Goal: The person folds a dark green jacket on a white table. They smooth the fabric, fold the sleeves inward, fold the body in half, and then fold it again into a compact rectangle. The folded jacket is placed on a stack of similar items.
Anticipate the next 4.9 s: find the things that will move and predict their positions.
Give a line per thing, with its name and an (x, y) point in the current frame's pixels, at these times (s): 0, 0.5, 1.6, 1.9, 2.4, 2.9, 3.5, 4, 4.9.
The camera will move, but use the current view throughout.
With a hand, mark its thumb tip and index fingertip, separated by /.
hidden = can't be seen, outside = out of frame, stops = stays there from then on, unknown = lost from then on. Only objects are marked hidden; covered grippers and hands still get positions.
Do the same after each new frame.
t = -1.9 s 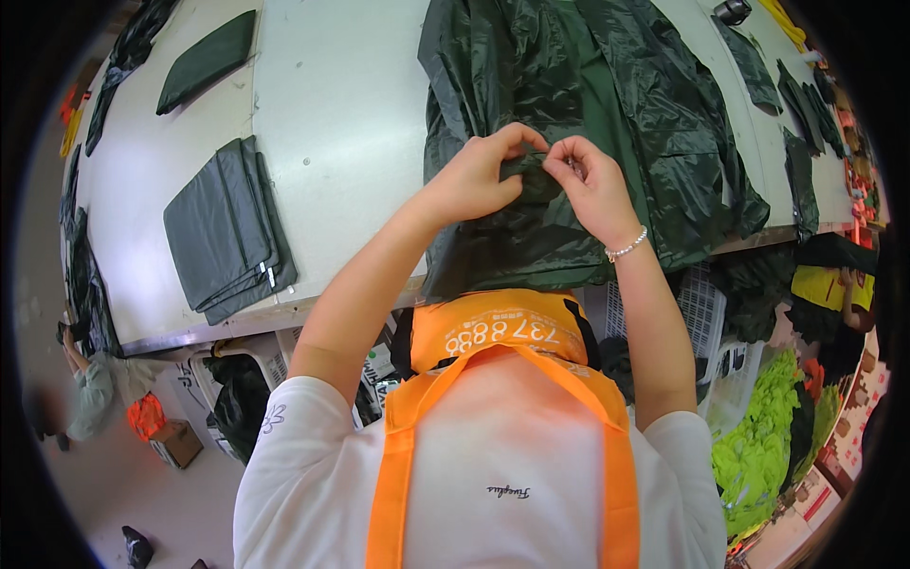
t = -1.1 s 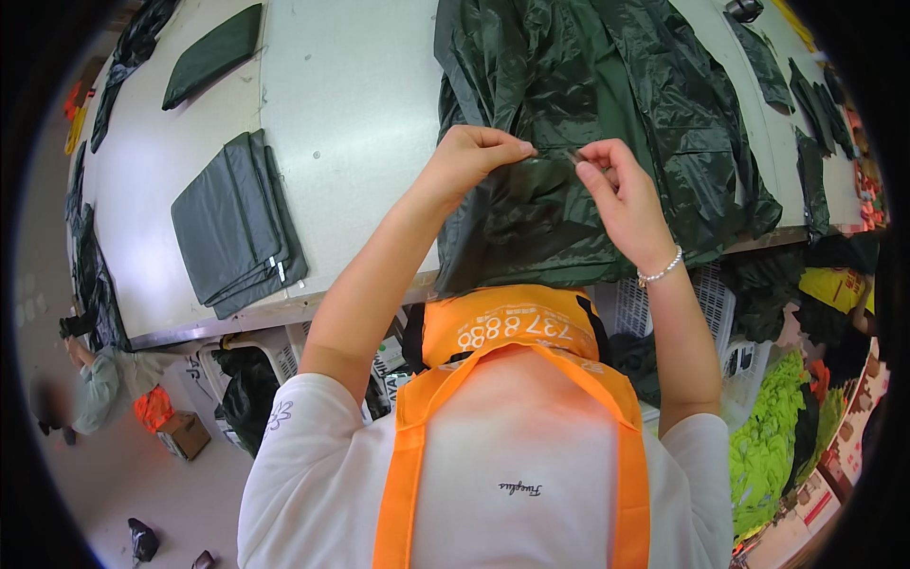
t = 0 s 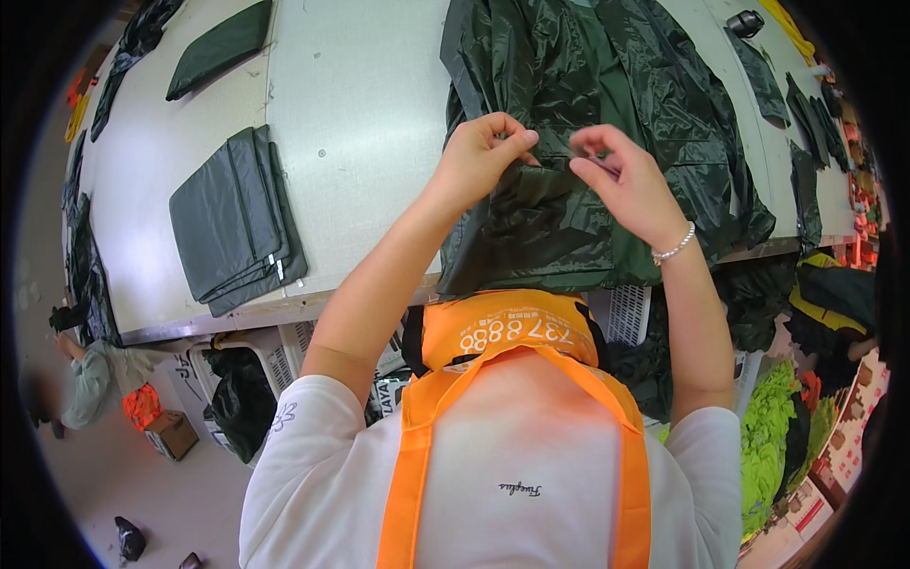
dark green jacket: (600, 135) (585, 137) (600, 125) (614, 134) (608, 135) (612, 145) (611, 146) (637, 164) (675, 179)
small thread snips: (603, 164) (614, 145) (708, 145) (699, 213) (684, 228) (622, 236) (746, 187) (762, 181) hidden
left hand: (533, 140)/(530, 148) (397, 402)/(390, 395) (601, 196)/(592, 203) (612, 215)/(586, 203) (557, 205)/(562, 191) (558, 221)/(565, 218) (213, 267)/(208, 266) (563, 274)/(549, 280) (628, 254)/(619, 253)
right hand: (566, 173)/(572, 160) (594, 140)/(603, 145) (649, 134)/(663, 136) (638, 220)/(652, 209) (638, 215)/(657, 222) (601, 230)/(604, 221) (720, 175)/(723, 161) (758, 183)/(762, 184) (766, 183)/(769, 183)

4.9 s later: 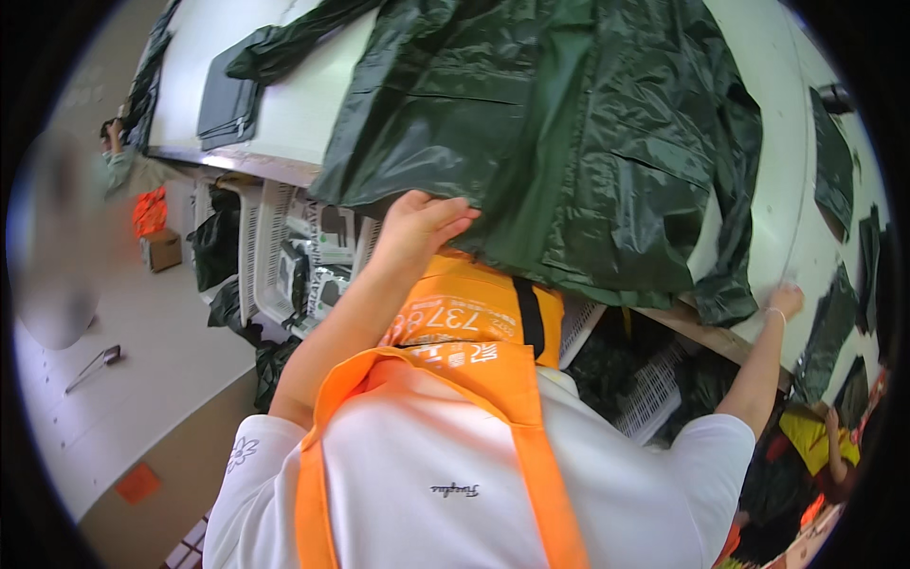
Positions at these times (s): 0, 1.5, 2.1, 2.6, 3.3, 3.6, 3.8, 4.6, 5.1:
dark green jacket: (540, 128) (548, 120) (540, 104) (523, 96) (537, 121) (539, 120) (535, 127) (526, 129) (526, 129)
small thread snips: hidden (781, 258) (783, 278) stops
left hand: (457, 202)/(451, 200) (447, 198)/(455, 186) (449, 192)/(456, 181) (468, 161)/(483, 160) (562, 211)/(553, 220) (560, 214)/(543, 224) (557, 215)/(539, 225) (519, 238)/(516, 237) (521, 241)/(503, 249)
right hand: (787, 275)/(791, 278) (780, 256)/(789, 268) (575, 208)/(582, 193) (605, 181)/(603, 201) (544, 236)/(555, 231) (554, 243)/(554, 245) (548, 256)/(540, 255) (528, 262)/(525, 264) (529, 254)/(524, 255)

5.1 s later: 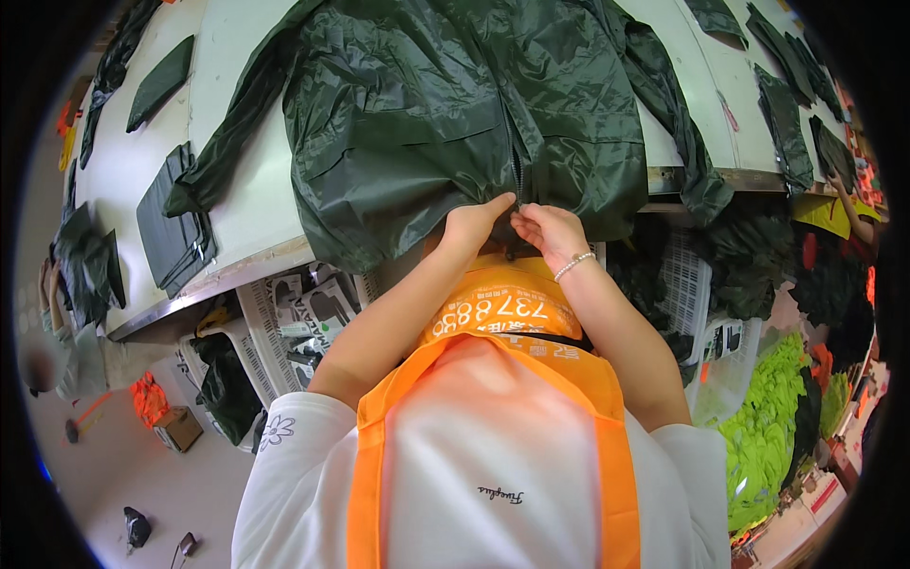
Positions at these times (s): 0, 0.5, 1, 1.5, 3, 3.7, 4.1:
dark green jacket: (466, 102) (467, 101) (467, 104) (466, 102) (463, 81) (462, 75) (454, 49)
left hand: (513, 198)/(500, 216) (521, 201)/(505, 225) (524, 205)/(501, 233) (494, 237)/(509, 227) (467, 63)/(440, 36) (485, 96)/(444, 40) (455, 53)/(435, 29)
right hand: (525, 206)/(521, 210) (524, 208)/(526, 212) (527, 211)/(529, 216) (521, 221)/(528, 223) (490, 67)/(484, 58) (475, 78)/(478, 72) outside

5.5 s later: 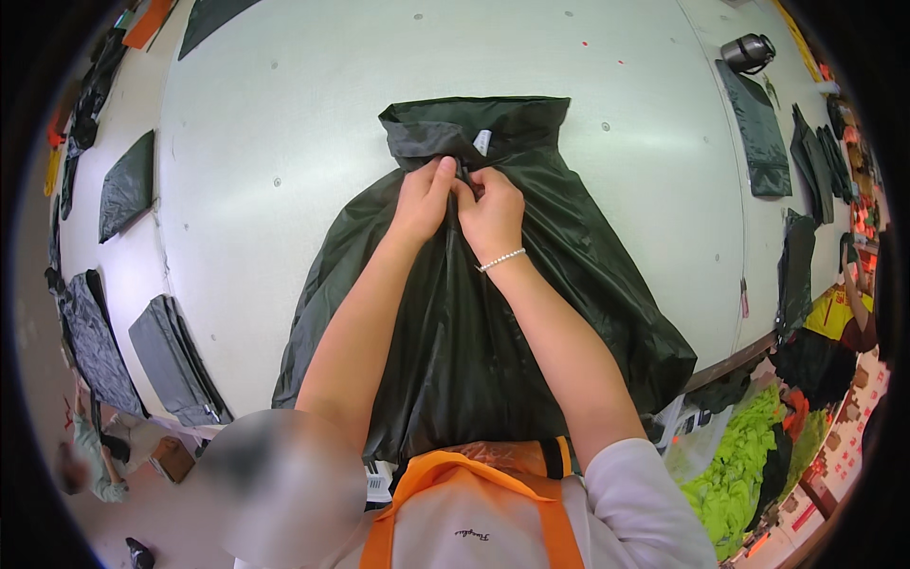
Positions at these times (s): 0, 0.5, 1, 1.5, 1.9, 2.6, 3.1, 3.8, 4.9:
dark green jacket: (476, 299) (475, 301) (475, 312) (486, 293) (467, 275) (468, 256) (476, 253) (476, 253) (477, 290)
left hand: (452, 159)/(452, 180) (323, 289)/(289, 281) (266, 268)/(234, 279) (401, 339)/(358, 299) (409, 268)/(378, 241) (476, 235)/(462, 258) (435, 355)/(423, 327) (451, 296)/(434, 281) (493, 253)/(490, 248)
right hand: (457, 181)/(473, 184) (653, 261)/(656, 264) (654, 307)/(668, 306) (593, 320)/(619, 280) (535, 263)/(550, 227) (472, 265)/(483, 262) (534, 313)/(550, 286) (517, 312)/(543, 277) (500, 262)/(507, 250)

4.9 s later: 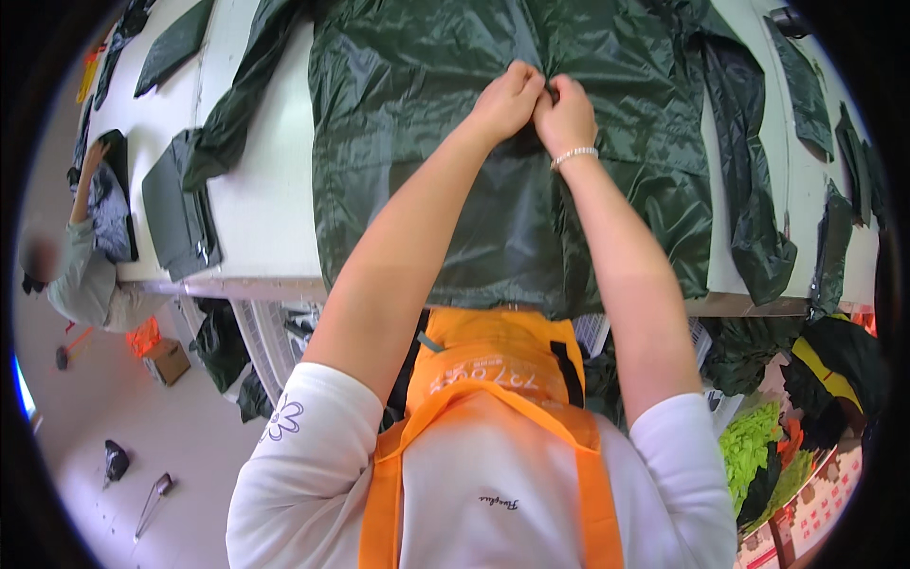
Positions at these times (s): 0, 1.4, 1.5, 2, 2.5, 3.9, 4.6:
dark green jacket: (512, 121) (523, 146) (529, 145) (511, 117) (475, 130) (558, 409) (455, 115)
left hand: (534, 79)/(531, 81) (545, 293)/(545, 304) (546, 292)/(546, 304) (501, 310)/(493, 318) (612, 134)/(536, 94) (335, 455)/(307, 438) (283, 156)/(244, 147)
right hand: (540, 92)/(548, 87) (551, 305)/(552, 299) (549, 309)/(549, 303) (727, 130)/(729, 125) (596, 178)/(569, 139) unknown

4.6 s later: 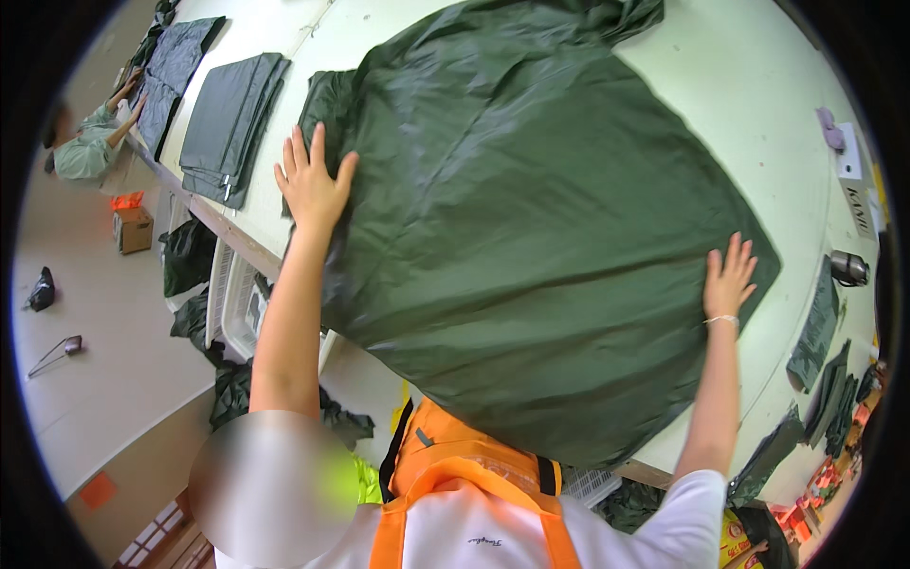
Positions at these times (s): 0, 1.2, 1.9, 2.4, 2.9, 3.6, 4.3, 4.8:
dark green jacket: (533, 228) (505, 258) (557, 271) (541, 250) (541, 284) (585, 208) (530, 218) (551, 233)
left hand: (358, 158)/(327, 124) (310, 263)/(303, 259) (302, 238)/(312, 236) (296, 280)/(291, 274) (258, 259)/(285, 257) (330, 167)/(329, 163) (337, 207)/(325, 188) (346, 199)/(333, 183)
right hand: (713, 252)/(737, 234) (658, 441)/(652, 445) (713, 445)/(699, 432) (624, 452)/(656, 438) (698, 451)/(708, 441) (734, 381)/(732, 369) (477, 375)/(479, 374) (620, 371)/(614, 369)

